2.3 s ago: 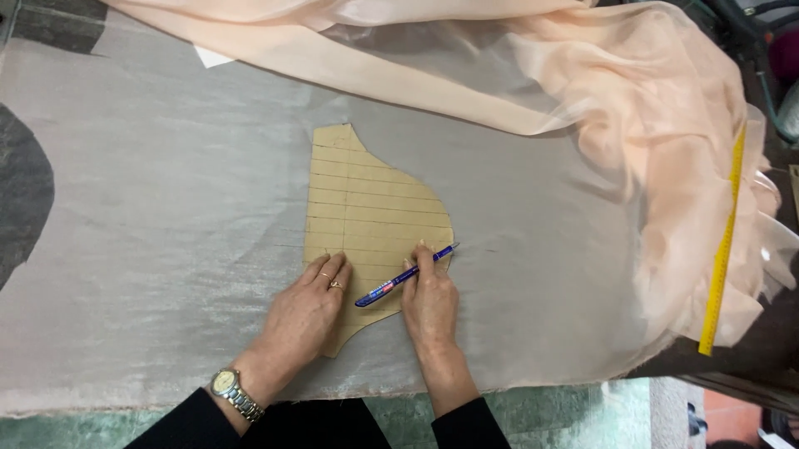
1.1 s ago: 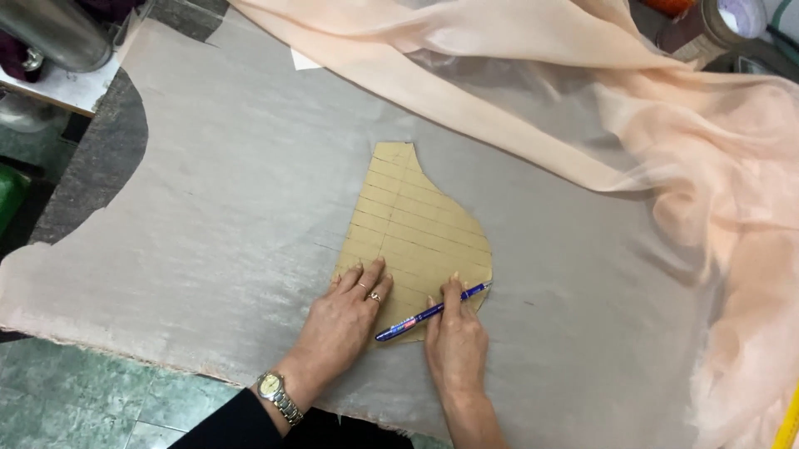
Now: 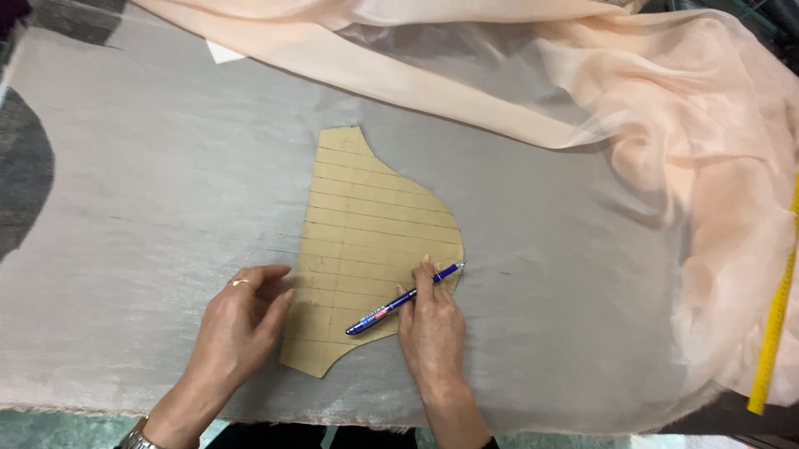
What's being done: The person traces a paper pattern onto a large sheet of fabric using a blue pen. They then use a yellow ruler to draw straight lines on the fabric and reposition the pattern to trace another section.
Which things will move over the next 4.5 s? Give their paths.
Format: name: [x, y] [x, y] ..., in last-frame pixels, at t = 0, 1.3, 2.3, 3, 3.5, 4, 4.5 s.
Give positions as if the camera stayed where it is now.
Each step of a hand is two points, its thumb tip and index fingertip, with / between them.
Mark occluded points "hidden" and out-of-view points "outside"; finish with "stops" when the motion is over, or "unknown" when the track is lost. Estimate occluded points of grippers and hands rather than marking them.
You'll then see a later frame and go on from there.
blue pen: [404, 298] [406, 302] [415, 321] [437, 340] [435, 336] [439, 326] [438, 326]
left hand: [288, 296]/[287, 272] [305, 293]/[303, 294] [287, 298]/[289, 296] [292, 300]/[293, 300] [285, 302]/[286, 302] stops
right hand: [405, 292]/[414, 269] [404, 296]/[417, 269] [410, 309]/[420, 292] [422, 319]/[446, 287] [422, 314]/[448, 282] [422, 307]/[455, 276] [423, 307]/[453, 276]

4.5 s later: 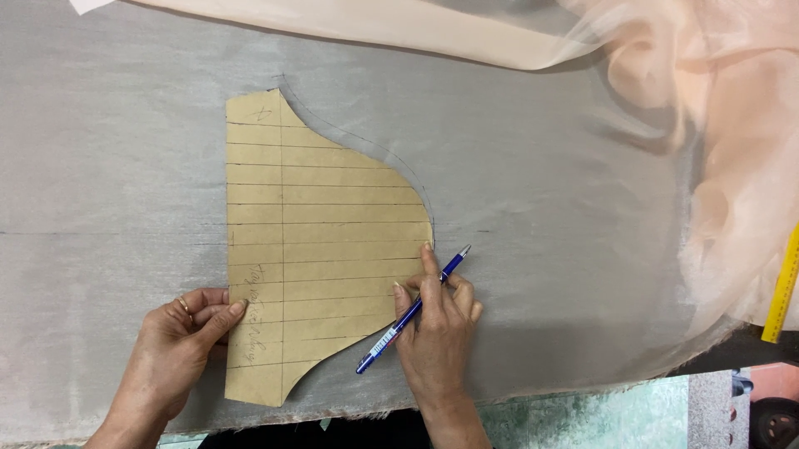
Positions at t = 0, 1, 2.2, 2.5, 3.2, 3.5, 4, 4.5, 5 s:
blue pen: [413, 309] [411, 313] [415, 312] [415, 311] [415, 309] [415, 310] [416, 314] [429, 315] [431, 313]
left hand: [238, 306]/[244, 301] [228, 308]/[226, 302] [228, 304]/[233, 301] [229, 305]/[233, 301] [230, 306]/[236, 300] [230, 307]/[237, 302] [235, 312]/[240, 310] [240, 316]/[242, 328] [248, 314]/[234, 336]
right hand: [395, 289]/[425, 249] [391, 292]/[420, 251] [396, 291]/[423, 252] [396, 291]/[425, 251] [398, 289]/[425, 250] [398, 291]/[426, 249] [400, 294]/[423, 254] [408, 296]/[424, 267] [410, 293]/[422, 293]

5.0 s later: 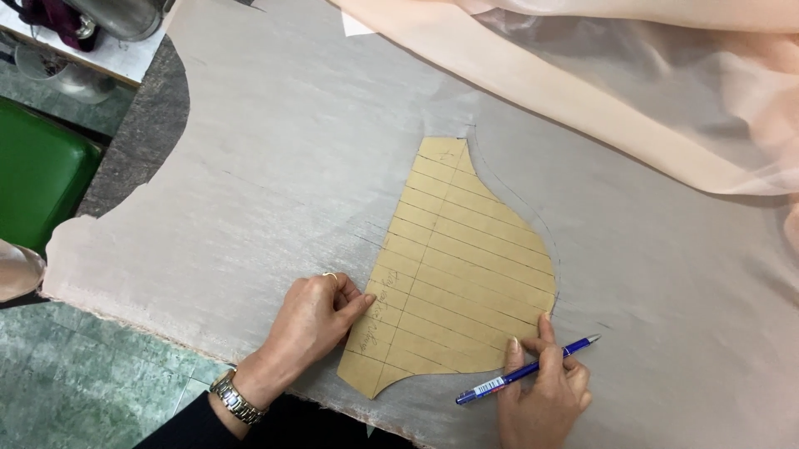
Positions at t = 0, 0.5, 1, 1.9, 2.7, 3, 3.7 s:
blue pen: [527, 369] [528, 369] [527, 367] [538, 359] [522, 359] [540, 359] [510, 336]
left hand: [372, 299]/[355, 312] [371, 298]/[357, 310] [370, 298]/[357, 310] [370, 296]/[354, 289] [373, 282]/[429, 213] [379, 286]/[432, 215] [372, 275]/[388, 217]
right hand: [513, 342]/[523, 348] [512, 343]/[524, 346] [509, 345]/[541, 320] [506, 340]/[547, 317] [505, 343]/[544, 313] [517, 336]/[554, 312] [495, 322]/[521, 293]

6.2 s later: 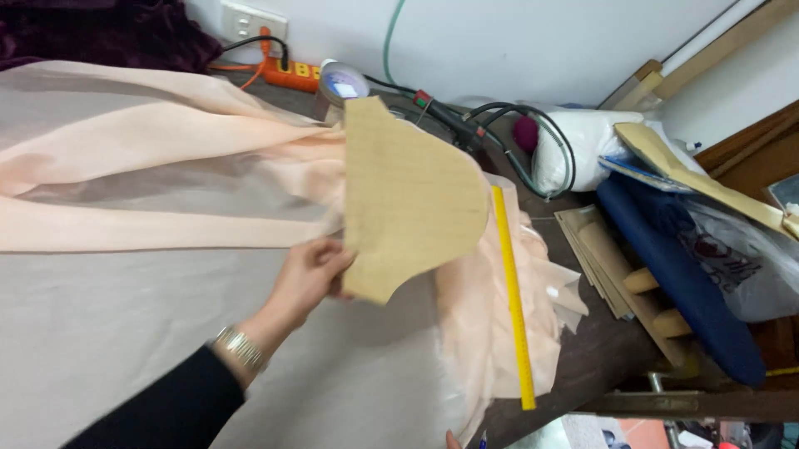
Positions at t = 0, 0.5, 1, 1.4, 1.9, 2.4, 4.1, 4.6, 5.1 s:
brown paper sleeve pattern: [402, 197] [504, 216] stops
blue pen: hidden hidden [122, 248] outside outside outside [524, 301] [473, 318] [366, 354]
yellow ruler: [513, 294] [513, 294] hidden hidden hidden hidden [516, 300] [390, 392] outside
left hand: [351, 253]/[349, 252] [429, 287]/[410, 251] outside outside outside outside unknown

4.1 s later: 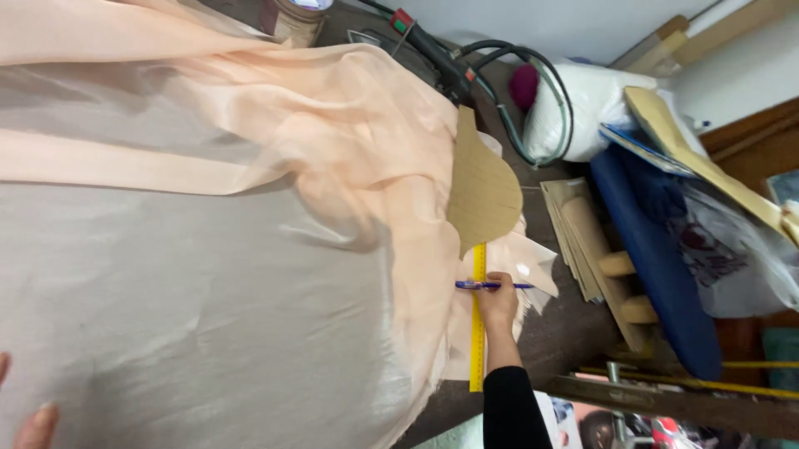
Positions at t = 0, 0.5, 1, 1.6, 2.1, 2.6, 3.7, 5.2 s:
blue pen: [493, 286] [428, 311] [255, 379] outside outside outside outside outside
yellow ruler: [478, 306] [278, 431] hidden hidden outside outside outside outside

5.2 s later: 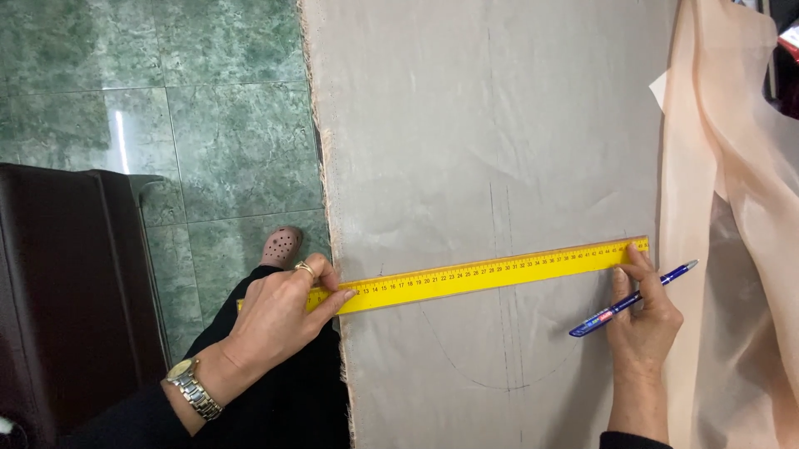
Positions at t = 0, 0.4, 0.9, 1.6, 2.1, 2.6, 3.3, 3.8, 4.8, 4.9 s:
yellow ruler: [449, 278] [448, 280] [446, 280] [430, 283] [434, 284] stops
left hand: [348, 290]/[327, 288] [350, 289]/[328, 288] [348, 291]/[328, 288] [391, 332]/[404, 303] [377, 314]/[397, 294] [311, 298]/[306, 286] [306, 300]/[301, 287] [309, 301]/[303, 289] [317, 301]/[311, 292] [315, 300]/[309, 294]

